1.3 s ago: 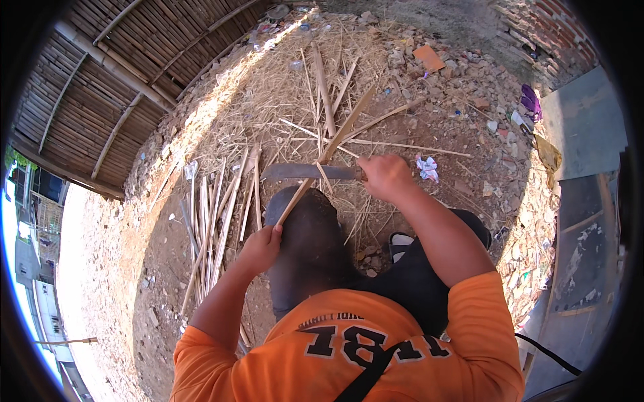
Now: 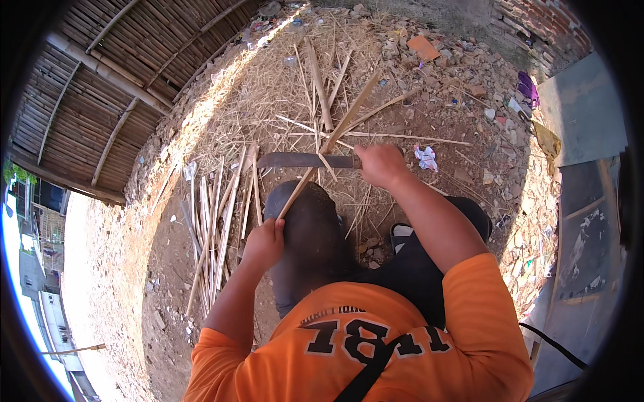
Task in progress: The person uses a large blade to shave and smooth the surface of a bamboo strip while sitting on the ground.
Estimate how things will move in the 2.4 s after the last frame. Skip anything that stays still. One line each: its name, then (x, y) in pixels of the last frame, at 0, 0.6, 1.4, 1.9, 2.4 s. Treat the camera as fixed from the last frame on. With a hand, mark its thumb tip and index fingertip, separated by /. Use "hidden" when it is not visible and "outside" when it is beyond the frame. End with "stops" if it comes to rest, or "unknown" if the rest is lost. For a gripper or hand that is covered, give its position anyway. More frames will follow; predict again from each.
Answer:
large machete blade: (318, 161) (302, 186) (321, 160) (311, 159) (310, 155)
right hand: (365, 167)/(364, 156) (354, 181)/(349, 170) (362, 172)/(363, 161) (344, 192)/(348, 185) (361, 172)/(360, 158)

